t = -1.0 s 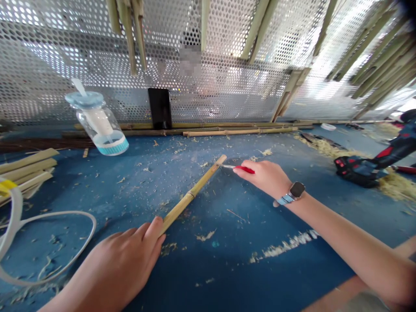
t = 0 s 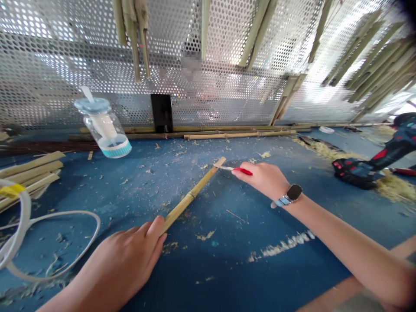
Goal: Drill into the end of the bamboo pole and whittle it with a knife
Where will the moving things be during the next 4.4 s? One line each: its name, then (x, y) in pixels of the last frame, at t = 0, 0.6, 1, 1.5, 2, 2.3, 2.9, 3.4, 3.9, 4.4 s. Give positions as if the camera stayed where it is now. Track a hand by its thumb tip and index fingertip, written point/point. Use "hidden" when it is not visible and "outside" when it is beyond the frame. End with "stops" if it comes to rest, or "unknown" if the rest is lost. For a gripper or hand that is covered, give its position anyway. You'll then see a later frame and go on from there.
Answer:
red-handled knife: (237, 170) (237, 170) (238, 168) (242, 165) (236, 171) (238, 169) (241, 167) stops

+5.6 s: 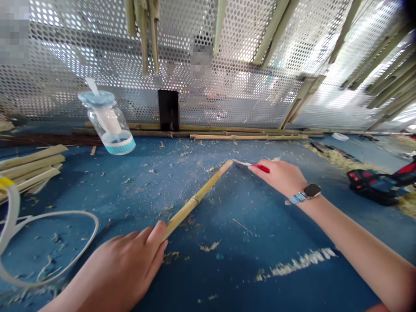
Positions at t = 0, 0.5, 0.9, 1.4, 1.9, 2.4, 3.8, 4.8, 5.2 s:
split bamboo pole: (187, 209) (186, 208) (184, 208) (184, 209) (184, 209) (185, 209) (176, 198) (187, 207) (188, 208)
red-handled knife: (255, 166) (253, 170) (250, 174) (234, 190) (228, 197) (244, 178) (249, 174) (237, 186) (239, 179)
left hand: (158, 240)/(163, 235) (159, 239)/(164, 237) (159, 237)/(161, 236) (160, 237)/(162, 235) (158, 238)/(163, 231) (159, 238)/(163, 234) (164, 219)/(156, 242) (170, 229)/(171, 237) (173, 232)/(171, 237)
right hand: (248, 170)/(257, 177) (247, 170)/(258, 177) (245, 177)/(252, 182) (230, 191)/(239, 198) (227, 192)/(238, 198) (233, 185)/(244, 191) (246, 178)/(248, 177) (234, 187)/(242, 192) (234, 184)/(244, 190)

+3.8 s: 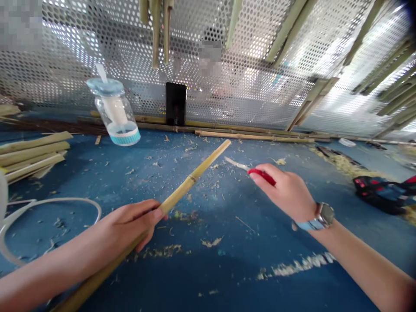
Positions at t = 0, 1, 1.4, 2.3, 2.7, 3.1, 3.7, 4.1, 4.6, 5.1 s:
split bamboo pole: (179, 192) (190, 201) (190, 202) (191, 202) (190, 202) (190, 203) (191, 205) (191, 203) stops
red-handled knife: (254, 172) (240, 183) (243, 176) (239, 186) (235, 194) (234, 196) (252, 173) (250, 172) (242, 184) (253, 171)
left hand: (167, 211)/(158, 233) (172, 222)/(172, 230) (175, 224)/(172, 230) (173, 222)/(171, 234) (172, 223)/(170, 235) (172, 225)/(169, 237) (172, 230)/(168, 238) (171, 229)/(167, 240) (174, 227)/(167, 243) (175, 231)/(160, 247)
right hand: (251, 175)/(252, 175) (238, 184)/(244, 190) (238, 180)/(247, 188) (236, 184)/(243, 192) (235, 186)/(242, 194) (234, 187)/(241, 194) (243, 177)/(251, 187) (245, 173)/(253, 183) (243, 179)/(250, 186) (248, 175)/(253, 183)

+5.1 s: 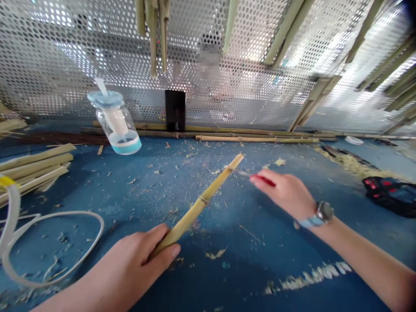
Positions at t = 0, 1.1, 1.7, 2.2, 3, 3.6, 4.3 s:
split bamboo pole: (193, 211) (189, 211) (187, 209) (190, 212) (189, 213) (192, 220) (191, 220)
red-handled knife: (256, 178) (245, 198) (251, 180) (244, 192) (246, 191) (243, 195) (245, 197)
left hand: (178, 244)/(164, 261) (178, 243)/(160, 267) (173, 246)/(158, 267) (175, 250)/(160, 271) (179, 255)/(161, 270) (173, 254)/(162, 271) (173, 254)/(159, 271)
right hand: (251, 183)/(256, 190) (247, 192)/(251, 194) (247, 186)/(254, 189) (242, 191)/(249, 193) (247, 187)/(251, 191) (242, 191)/(247, 197) (243, 194)/(249, 197)

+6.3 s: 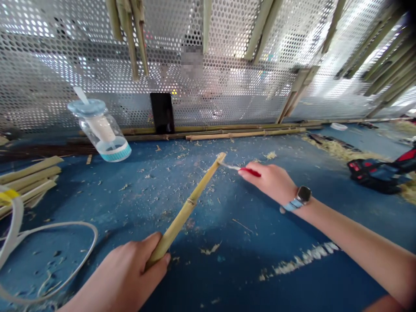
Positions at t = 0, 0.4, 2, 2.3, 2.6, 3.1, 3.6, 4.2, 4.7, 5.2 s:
red-handled knife: (244, 170) (237, 184) (237, 183) (248, 170) (239, 183) (247, 173) (236, 191) (239, 190) (246, 172) (249, 171)
right hand: (236, 180)/(243, 185) (232, 187)/(240, 192) (231, 189)/(242, 193) (240, 180)/(249, 186) (235, 186)/(245, 191) (240, 183)/(250, 187) (233, 190)/(244, 195) (235, 187)/(246, 194) (240, 176)/(252, 185) (245, 172)/(255, 179)

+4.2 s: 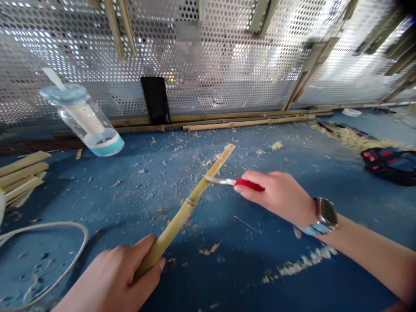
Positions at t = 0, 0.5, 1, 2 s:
red-handled knife: (240, 183) (249, 163) (252, 162) (254, 159)
left hand: (166, 255)/(149, 276) (164, 256)/(147, 277) (160, 254)/(150, 270) (160, 108)/(149, 97)
right hand: (235, 180)/(248, 186) (241, 168)/(254, 177) (247, 163)/(258, 170) (248, 159)/(260, 169)

